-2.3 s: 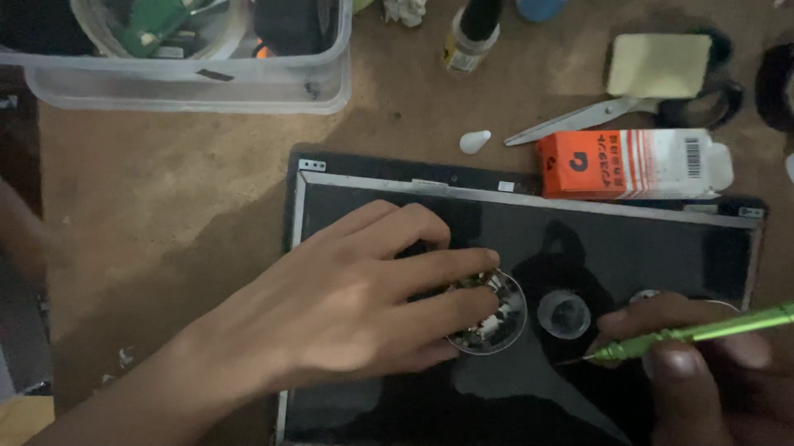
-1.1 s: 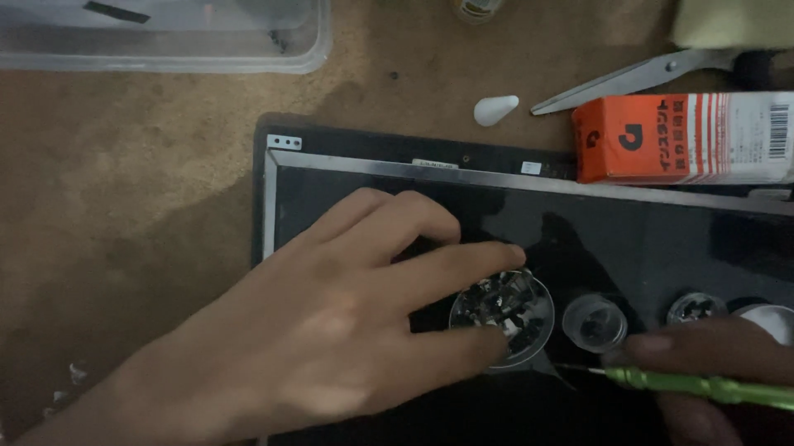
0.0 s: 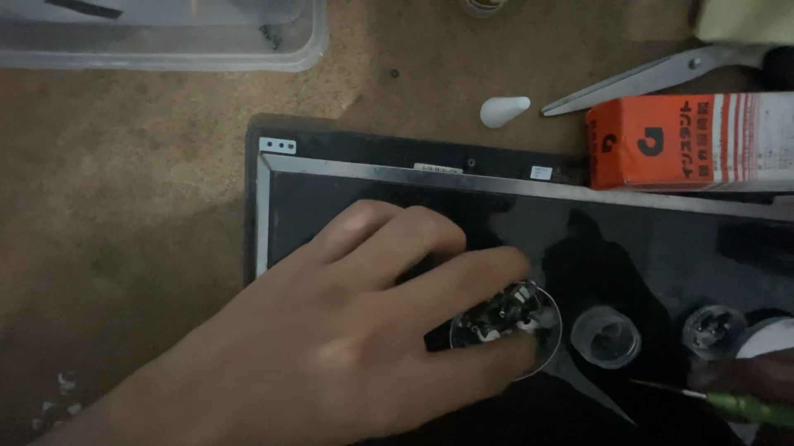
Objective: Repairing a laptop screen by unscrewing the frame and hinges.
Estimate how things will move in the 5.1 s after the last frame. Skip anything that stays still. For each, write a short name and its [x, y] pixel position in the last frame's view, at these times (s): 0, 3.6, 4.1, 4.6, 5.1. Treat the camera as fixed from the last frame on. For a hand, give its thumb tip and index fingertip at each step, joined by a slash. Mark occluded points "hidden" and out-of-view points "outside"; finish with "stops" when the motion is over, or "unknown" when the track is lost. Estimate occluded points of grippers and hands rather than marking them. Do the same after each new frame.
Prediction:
left hand: [497, 393]/[525, 354] outside [300, 178]/[289, 114] [167, 159]/[217, 30] [175, 150]/[217, 37]

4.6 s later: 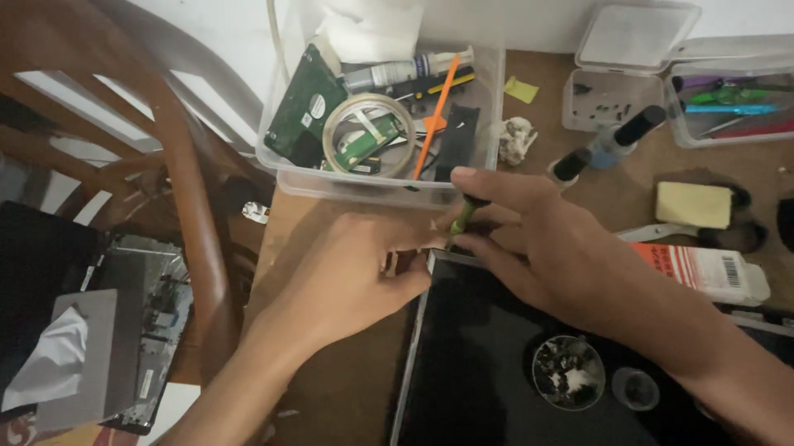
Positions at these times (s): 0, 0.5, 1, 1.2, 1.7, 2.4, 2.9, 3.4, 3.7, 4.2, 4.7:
green precision screwdriver: [463, 218] [454, 215] [451, 228] [453, 229] [452, 225] [458, 229] [474, 215] [487, 203] [494, 196] [513, 237] [469, 219]
left hand: [422, 268]/[447, 230] [418, 266]/[442, 230] [421, 264]/[440, 234] [427, 263]/[444, 231] [435, 257]/[440, 235] [433, 258]/[440, 233] [442, 307]/[434, 232] [428, 312]/[430, 204] [422, 310]/[413, 229] [411, 313]/[410, 226] [405, 322]/[405, 231]
right hand: [470, 249]/[476, 177] [458, 248]/[465, 179] [454, 254]/[439, 199] [456, 252]/[444, 201] [449, 252]/[432, 186] [443, 255]/[444, 197] [450, 250]/[435, 208] [459, 241]/[435, 218] [487, 227]/[463, 199] [483, 295]/[475, 250] [454, 267]/[447, 240]

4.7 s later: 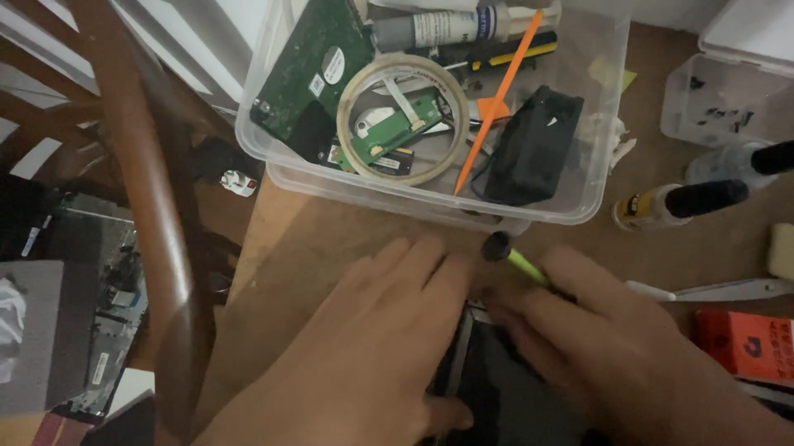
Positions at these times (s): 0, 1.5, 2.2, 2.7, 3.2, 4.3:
green precision screwdriver: [536, 274] [613, 291] [609, 290] [550, 276] [530, 283] [530, 288]
left hand: [458, 423]/[458, 295] [463, 417]/[471, 272] [462, 421]/[478, 286] [458, 425]/[464, 284] [456, 431]/[450, 319] [458, 409]/[458, 336]
right hand: [514, 336]/[505, 298] [575, 358]/[575, 331] [574, 360]/[580, 332] [525, 343]/[521, 308] [521, 348]/[495, 303] [518, 348]/[497, 307]

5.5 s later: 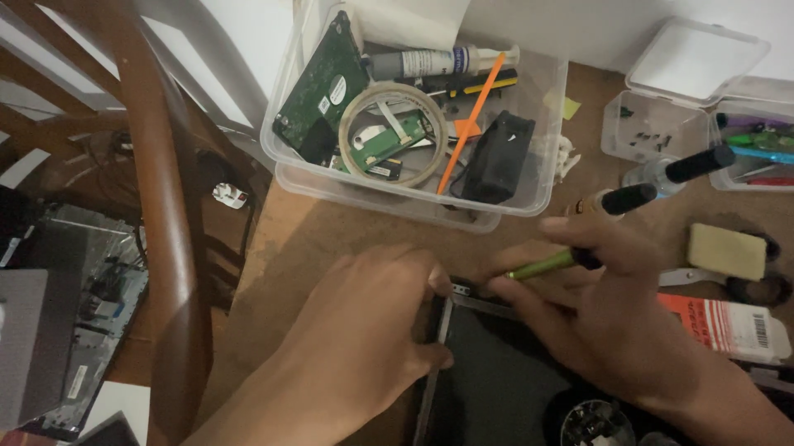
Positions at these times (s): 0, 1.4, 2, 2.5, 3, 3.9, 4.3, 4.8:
green precision screwdriver: [541, 266] [501, 287] [514, 283] hidden hidden [521, 264] [521, 272] [532, 276]
left hand: [445, 360]/[438, 300] [455, 360]/[444, 299] [457, 361]/[443, 301] [461, 359]/[443, 296] [471, 365]/[446, 297] [458, 366]/[447, 298] [465, 366]/[452, 295] [465, 366]/[460, 290]
right hand: [507, 302]/[524, 244] [503, 310]/[492, 262] [514, 325]/[480, 289] [518, 316]/[487, 283] [515, 312]/[482, 280] [514, 314]/[491, 280] [507, 318]/[483, 280] [517, 316]/[501, 273]

